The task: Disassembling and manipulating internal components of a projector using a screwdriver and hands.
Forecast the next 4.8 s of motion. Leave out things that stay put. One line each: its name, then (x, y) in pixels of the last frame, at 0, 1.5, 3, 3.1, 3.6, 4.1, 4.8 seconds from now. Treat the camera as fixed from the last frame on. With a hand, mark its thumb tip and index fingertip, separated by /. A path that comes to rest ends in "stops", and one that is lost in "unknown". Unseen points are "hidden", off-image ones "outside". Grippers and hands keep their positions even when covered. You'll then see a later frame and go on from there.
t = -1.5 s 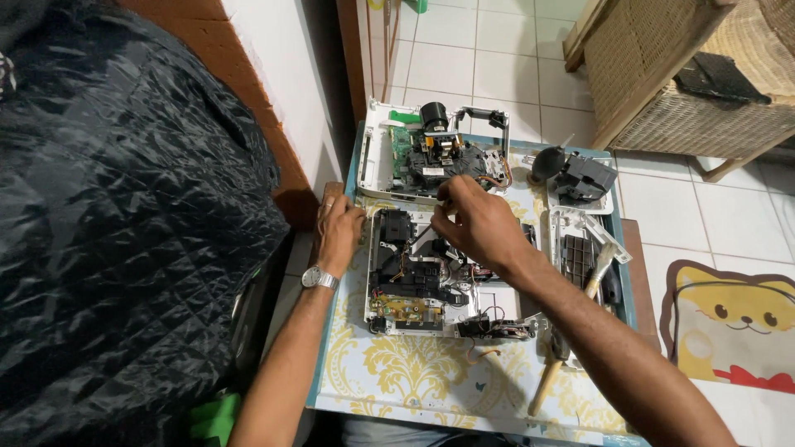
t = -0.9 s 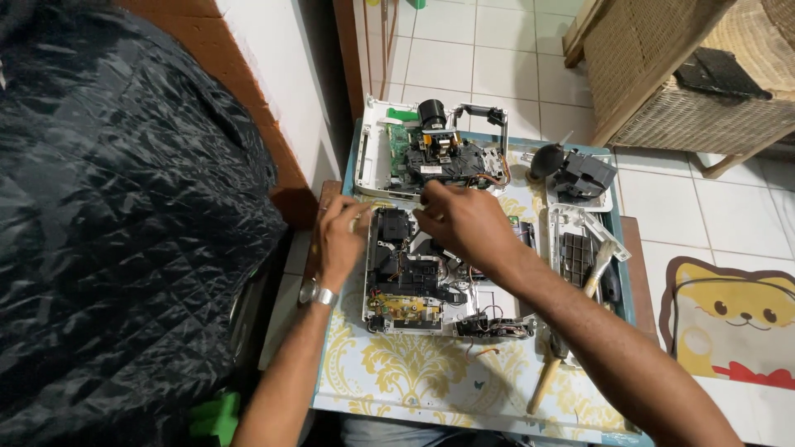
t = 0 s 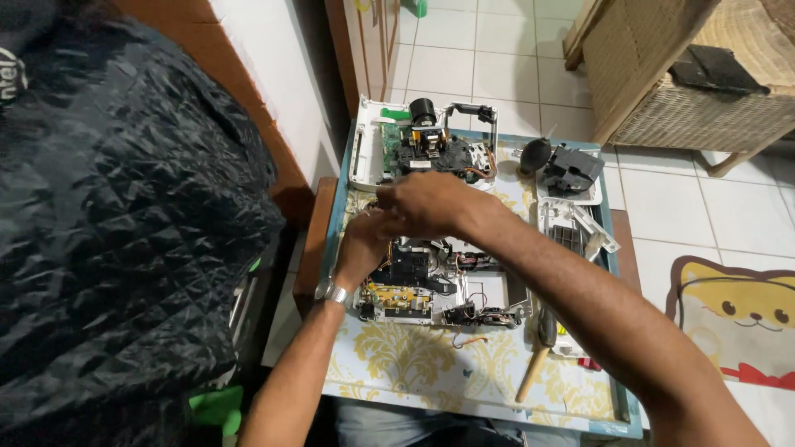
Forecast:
yellow-handled screwdriver: hidden (399, 190) (558, 216) (572, 246) (581, 274) (576, 276) (573, 274)
left hand: (390, 222)/(388, 229) (415, 225)/(400, 226) (348, 224)/(346, 222) (347, 221)/(344, 223) (335, 220)/(353, 213) (351, 274)/(355, 266) (372, 295)/(368, 278)
right hand: (380, 228)/(385, 218) (396, 204)/(398, 184) (598, 225)/(607, 233) (599, 276)/(605, 283) (587, 307)/(588, 298) (581, 310)/(582, 304) (573, 308)/(581, 300)

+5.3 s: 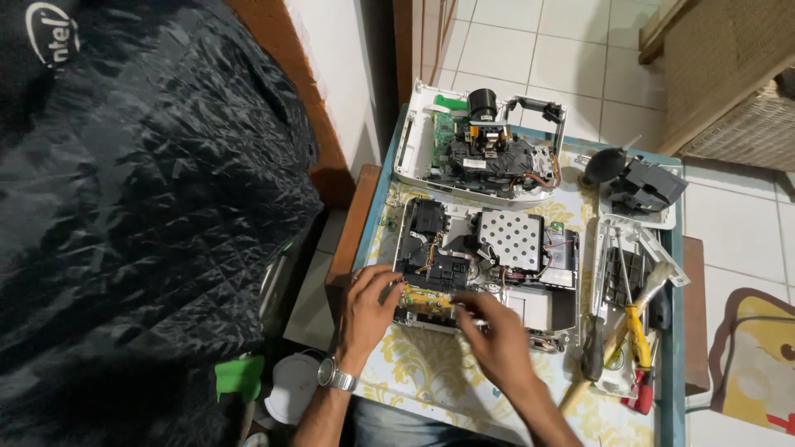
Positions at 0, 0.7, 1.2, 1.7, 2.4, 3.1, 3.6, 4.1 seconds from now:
right hand: (456, 315)/(452, 301) (404, 286)/(402, 282) (402, 291)/(405, 283) (408, 293)/(411, 286) (412, 287)/(414, 282) (417, 292)/(420, 287) (410, 286)/(410, 282) (408, 292)/(418, 282)

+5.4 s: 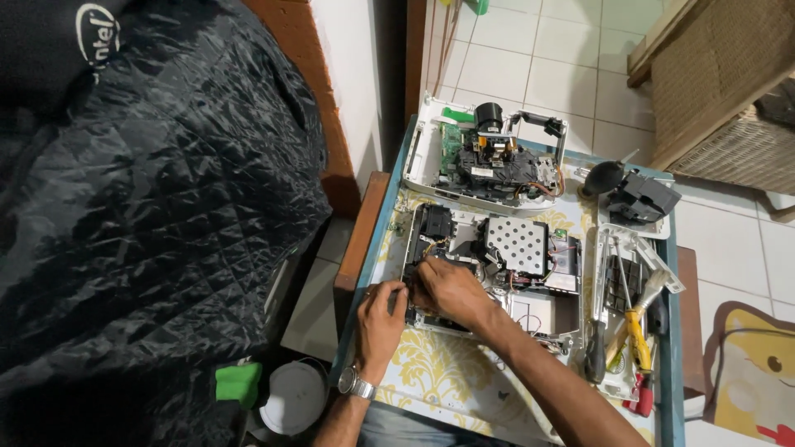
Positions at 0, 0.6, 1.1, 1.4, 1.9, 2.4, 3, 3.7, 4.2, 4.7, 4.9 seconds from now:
small dark red-handled screwdriver: (646, 376) (646, 376) (646, 376) (646, 376) (646, 376) (648, 373) (682, 352) (421, 286) (419, 284) hidden hidden
right hand: (417, 289)/(425, 281) (420, 289)/(416, 283) (414, 290)/(424, 286) (456, 299)/(450, 293) (667, 353)/(664, 357) (644, 354)/(647, 360) (704, 335)/(691, 330) (424, 301)/(413, 288) (420, 300)/(410, 287) stops

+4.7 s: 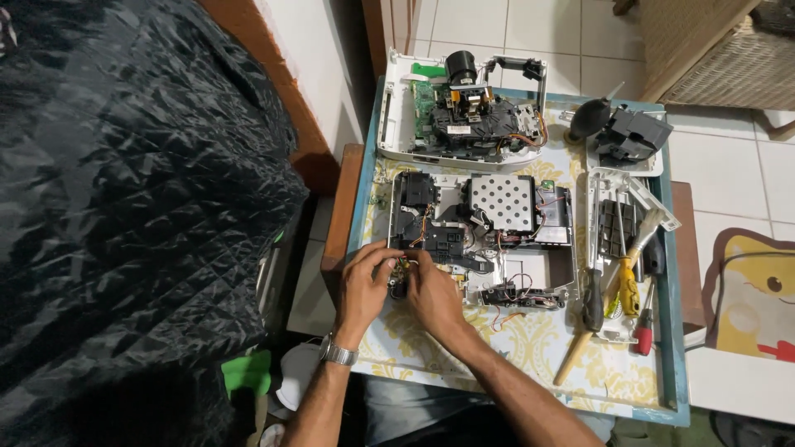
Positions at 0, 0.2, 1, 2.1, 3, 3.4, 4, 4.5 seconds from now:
right hand: (408, 269)/(401, 260) (409, 267)/(401, 257) (411, 271)/(403, 258) (423, 262)/(417, 249) (410, 268)/(396, 255) (412, 269)/(405, 263) (409, 270)/(403, 267) (402, 272)/(406, 272)

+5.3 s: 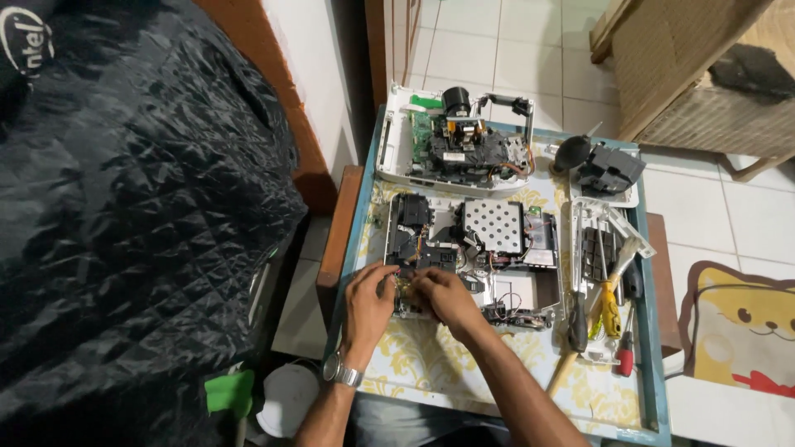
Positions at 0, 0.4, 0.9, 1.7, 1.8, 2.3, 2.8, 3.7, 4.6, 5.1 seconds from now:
small dark red-handled screwdriver: hidden (407, 266) (408, 268) (405, 272) (405, 273) (403, 274) hidden hidden hidden (610, 298)
left hand: (390, 276)/(398, 267) (388, 275)/(399, 269) (390, 278)/(385, 269) (390, 278)/(387, 267) (386, 276)/(386, 266) (387, 283)/(386, 268) (376, 279)/(383, 268) (396, 298)/(398, 279) (387, 280)/(384, 269) (403, 243)/(390, 235)
right hand: (413, 282)/(405, 281) (400, 276)/(395, 268) (402, 277)/(398, 273) (401, 284)/(408, 281) (399, 287)/(407, 282) (401, 285)/(406, 282) (409, 283)/(408, 284) (406, 273)/(404, 281) (413, 298)/(405, 304) (610, 330)/(603, 310)

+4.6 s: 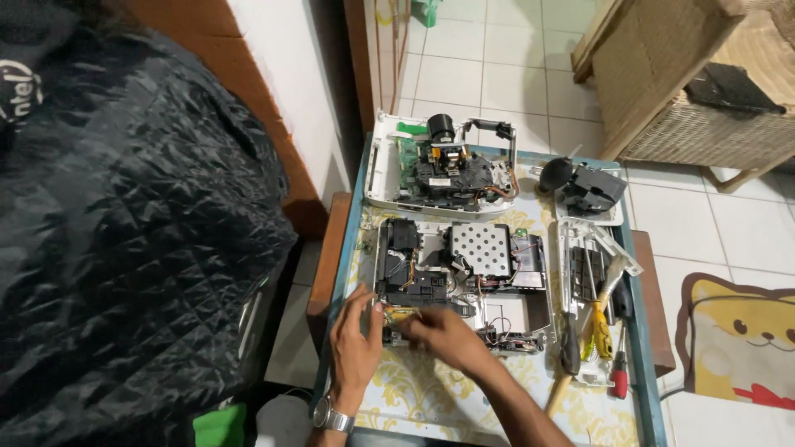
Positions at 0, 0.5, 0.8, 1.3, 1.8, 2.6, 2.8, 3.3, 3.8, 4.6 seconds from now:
black blower fan with duct assembly: (411, 267) (413, 268) (417, 267) (420, 268) (418, 267) (457, 280) (473, 283) (479, 281) (503, 266) (608, 258)
small dark red-handled screwdriver: hidden (601, 318) (599, 301) (567, 292) (557, 292) (567, 312) (567, 312) (567, 312) (567, 312) hidden
left hand: (377, 307)/(375, 296) (394, 268)/(381, 260) (392, 260)/(389, 269) (396, 255)/(400, 264) (381, 265)/(383, 261) (456, 308)/(455, 301) (491, 320)/(478, 301) (493, 321)/(480, 301) (507, 321)/(499, 285) (417, 362)/(422, 348)
right hand: (404, 325)/(397, 331) (602, 351)/(595, 330) (590, 315)/(600, 296) (554, 304)/(559, 294) (553, 299)/(555, 285) (488, 330)/(492, 266) (488, 314)/(484, 267) (485, 311)/(479, 274) (500, 300)/(503, 252) (663, 277)/(620, 256)

